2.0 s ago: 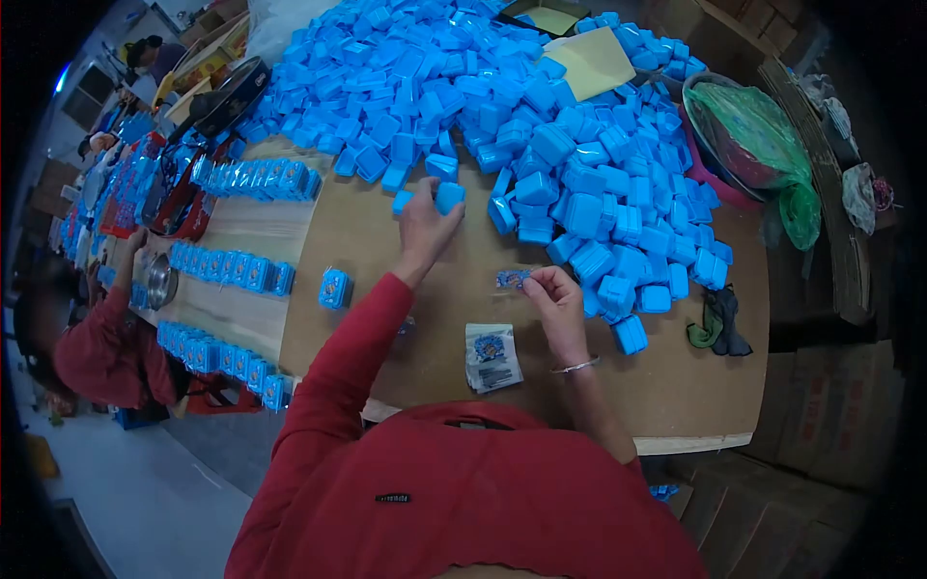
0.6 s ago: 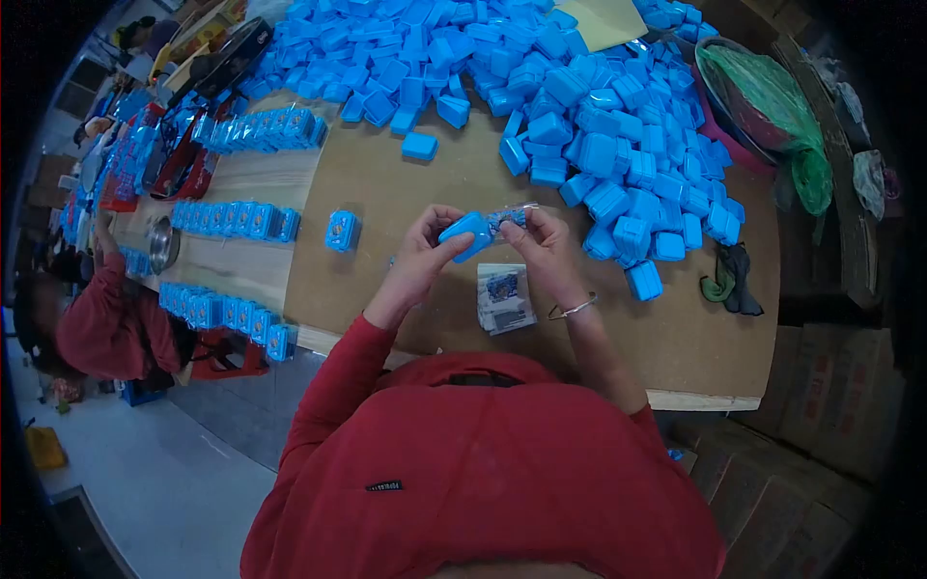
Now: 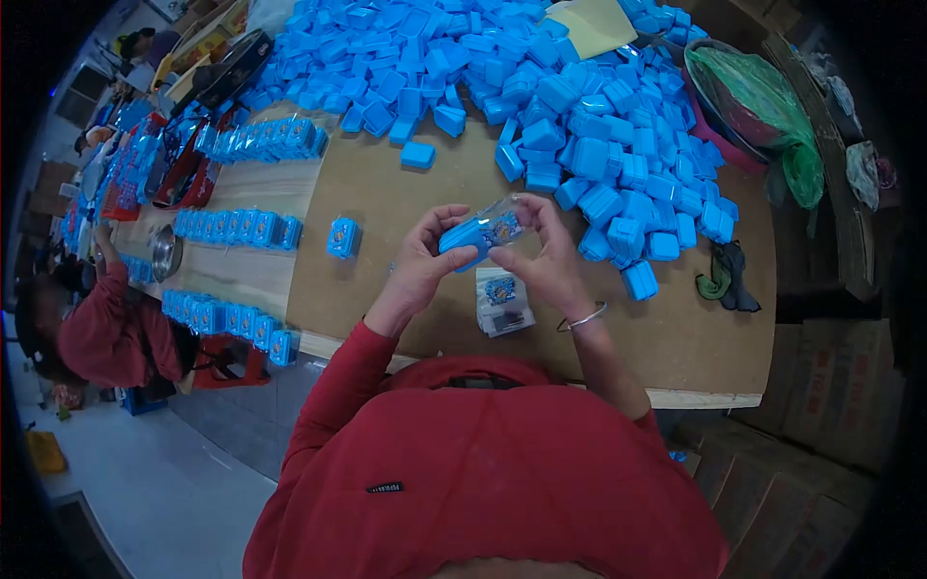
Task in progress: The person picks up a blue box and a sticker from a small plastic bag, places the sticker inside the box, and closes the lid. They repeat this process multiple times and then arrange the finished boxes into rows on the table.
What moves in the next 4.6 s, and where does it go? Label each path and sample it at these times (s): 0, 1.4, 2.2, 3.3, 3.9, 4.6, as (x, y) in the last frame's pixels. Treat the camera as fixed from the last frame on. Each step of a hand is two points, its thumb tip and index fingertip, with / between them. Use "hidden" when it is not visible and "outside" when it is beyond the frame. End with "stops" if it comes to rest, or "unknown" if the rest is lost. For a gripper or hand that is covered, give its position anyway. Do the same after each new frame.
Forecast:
blue plastic box: (465, 242) (366, 242) (312, 188) (224, 130) (219, 138) hidden
blue box in printed wrapper: (343, 237) (341, 238) (299, 184) (215, 131) (203, 140) hidden
clear printed plastic sleeve: (498, 227) (366, 242) (312, 188) (224, 130) (219, 138) hidden
clear printed plastic sleeve: (412, 282) (412, 282) (412, 282) (412, 282) (414, 277) (450, 239)
left hand: (472, 251)/(463, 207) (332, 248)/(322, 234) (322, 203)/(289, 169) (227, 138)/(208, 128) (183, 168)/(168, 169) (434, 251)/(440, 245)
right hand: (491, 256)/(511, 199) (371, 263)/(365, 211) (425, 246)/(423, 202) (426, 234)/(421, 213) (407, 271)/(410, 256) (457, 247)/(467, 239)

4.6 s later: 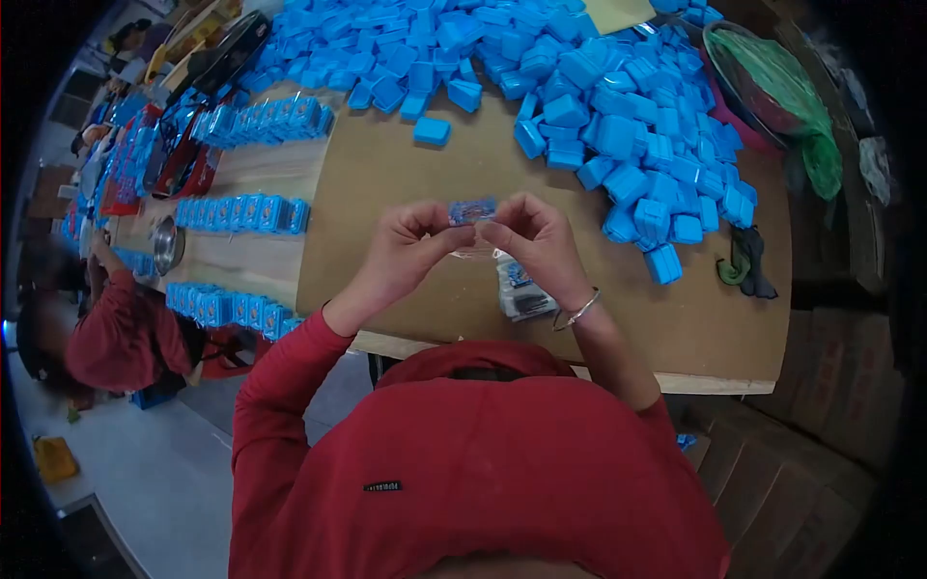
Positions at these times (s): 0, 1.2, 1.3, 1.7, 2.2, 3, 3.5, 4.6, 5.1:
clear printed plastic sleeve: (472, 220) (551, 210) (540, 208) (517, 227) (525, 210) (510, 210) (515, 220) (494, 219) (412, 224)
blue plastic box: hidden (471, 190) (470, 190) (470, 192) (465, 193) (472, 214) (482, 228) (492, 219) (412, 225)
left hand: (459, 234)/(466, 227) (486, 226)/(483, 194) (484, 232)/(479, 196) (499, 237)/(501, 241) (454, 197)/(442, 182) (465, 217)/(460, 192) (484, 240)/(483, 196) (490, 230)/(482, 204) (409, 228)/(402, 221)
right hand: (485, 229)/(495, 221) (579, 218)/(583, 213) (571, 218)/(573, 212) (543, 237)/(547, 235) (518, 222)/(513, 216) (509, 218)/(504, 208) (508, 225)/(518, 211) (490, 255)/(523, 171) (550, 250)/(559, 240)

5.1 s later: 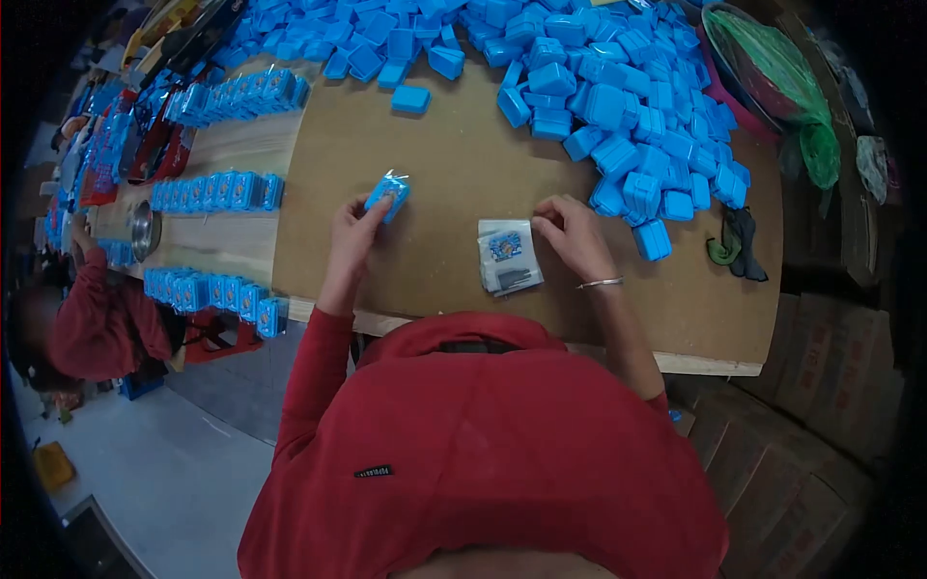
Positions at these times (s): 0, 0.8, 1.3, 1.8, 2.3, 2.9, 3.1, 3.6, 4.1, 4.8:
clear printed plastic sleeve: (507, 249) (537, 207) (545, 189) (563, 185) (588, 207) (517, 194) (518, 196) (519, 204) (529, 178) (511, 179)
blue plastic box: hidden hidden hidden hidden (611, 101) (457, 165) (457, 165) (457, 165) (470, 170) (472, 193)
left hand: (384, 200)/(378, 193) (525, 206)/(514, 215) (538, 186)/(527, 190) (559, 182)/(532, 188) (621, 125)/(603, 82) (495, 192)/(489, 176) (497, 213)/(492, 216) (492, 205)/(492, 209) (466, 175)/(452, 168) (467, 200)/(459, 178)
right hand: (534, 223)/(543, 212) (563, 211)/(563, 210) (563, 181)/(563, 183) (582, 180)/(580, 183) (613, 219)/(610, 210) (544, 198)/(541, 180) (541, 207)/(548, 201) (531, 216)/(536, 216) (521, 186)/(513, 181) (523, 180)/(507, 175)

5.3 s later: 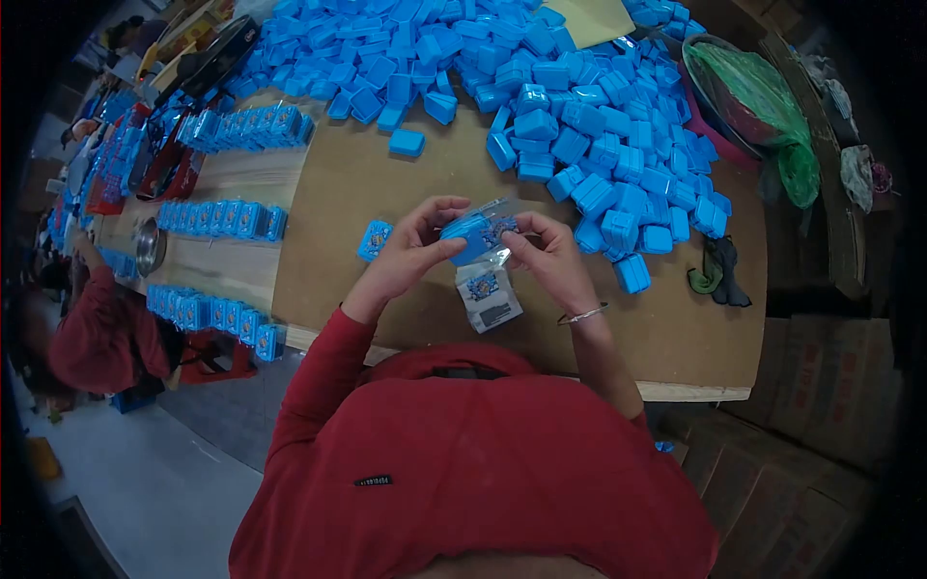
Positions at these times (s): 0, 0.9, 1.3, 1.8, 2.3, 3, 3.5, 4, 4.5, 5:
blue plastic box: (375, 240) (375, 240) (379, 244) (386, 233) (239, 133) (183, 126) (182, 127) (179, 129) (179, 129) hidden
clear printed plastic sleeve: (494, 227) (489, 242) (421, 258) (395, 248) (248, 137) hidden hidden hidden hidden hidden
blue plastic box: (469, 237) (486, 241) (421, 258) (395, 248) (248, 137) (205, 113) (199, 123) (195, 127) (195, 127) hidden
left hand: (464, 245)/(468, 203) (481, 255)/(474, 216) (391, 254)/(370, 229) (403, 265)/(370, 232) (257, 152)/(232, 136) (212, 110)/(197, 107) (208, 134)/(191, 135) (210, 128)/(201, 139) (203, 124)/(206, 138) (207, 131)/(212, 136)
right hand: (505, 235)/(498, 231) (474, 272)/(519, 187) (424, 282)/(420, 214) (402, 285)/(397, 214) (452, 247)/(461, 193) (451, 242)/(455, 196) (297, 137)/(286, 109) (232, 124)/(221, 93) (216, 134)/(209, 103) (265, 115)/(263, 89)

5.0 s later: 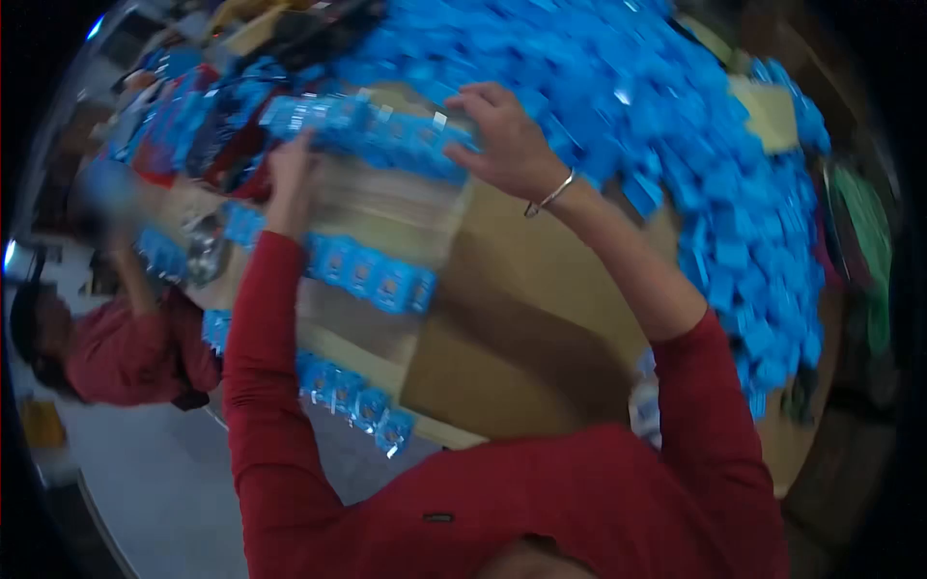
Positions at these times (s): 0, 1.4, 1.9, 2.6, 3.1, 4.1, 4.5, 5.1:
clear printed plastic sleeve: hidden (686, 354) (696, 349) (697, 338) (756, 284) (659, 333) (684, 342) (697, 350)
blue plastic box: hidden hidden hidden (678, 121) (719, 252) (618, 326) (647, 335) (678, 358)
left hand: (317, 127)/(320, 133) (677, 363)/(671, 343) (695, 359)/(684, 357) (696, 140)/(673, 114) (724, 271)/(712, 225) (628, 333)/(609, 319) (656, 347)/(641, 326) (689, 375)/(683, 325)
right hand: (452, 146)/(456, 104) (689, 371)/(688, 366) (715, 362)/(715, 359) (711, 350)/(710, 344) (758, 307)/(761, 302) (675, 346)/(676, 335) (696, 348)/(687, 332) (707, 358)/(704, 345)

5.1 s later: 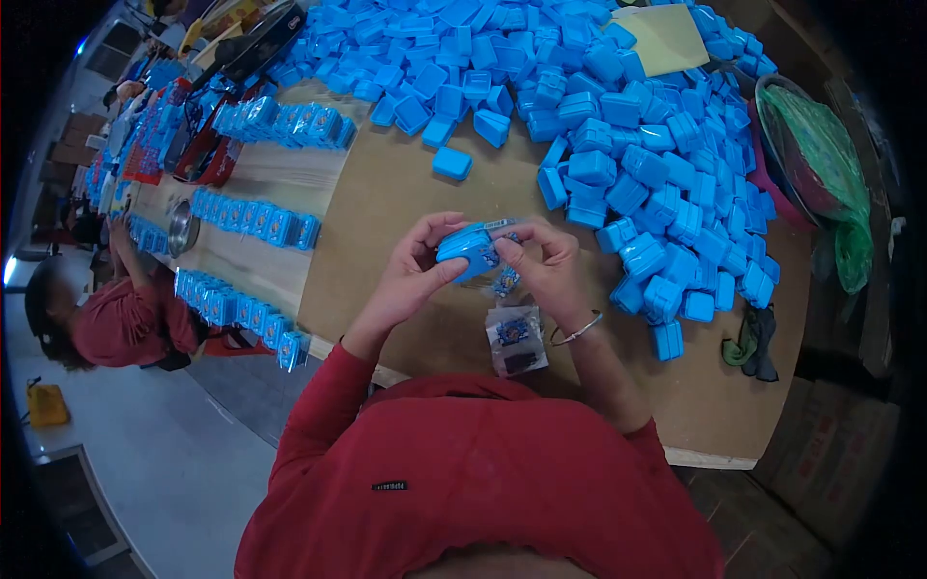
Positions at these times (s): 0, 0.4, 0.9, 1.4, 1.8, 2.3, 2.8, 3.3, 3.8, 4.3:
clear printed plastic sleeve: (494, 245) (497, 243) (495, 241) (420, 242) (390, 254) (383, 258) stops
blue plastic box: (466, 252) (485, 249) (494, 241) (420, 242) (390, 254) (383, 258) stops
clear printed plastic sleeve: (477, 261) (477, 261) (477, 261) (477, 261) (470, 251) (499, 237) (521, 254) (512, 236) (500, 258) (516, 239)
blue plastic box: hidden hidden hidden hidden hidden hidden (552, 81) (474, 222) (469, 223) (478, 234)
left hand: (467, 263)/(463, 218) (483, 253)/(477, 215) (489, 258)/(483, 226) (416, 250)/(415, 237) (409, 247)/(386, 224) (493, 242)/(491, 251) (560, 99)/(544, 64) (464, 246)/(452, 210) (476, 255)/(476, 247) (475, 240)/(465, 225)
right hand: (498, 248)/(497, 237) (469, 282)/(518, 190) (484, 276)/(530, 187) (494, 252)/(505, 214) (485, 251)/(493, 243) (518, 234)/(527, 235) (539, 253)/(545, 250) (532, 243)/(542, 242) (500, 271)/(498, 270) (510, 250)/(511, 238)

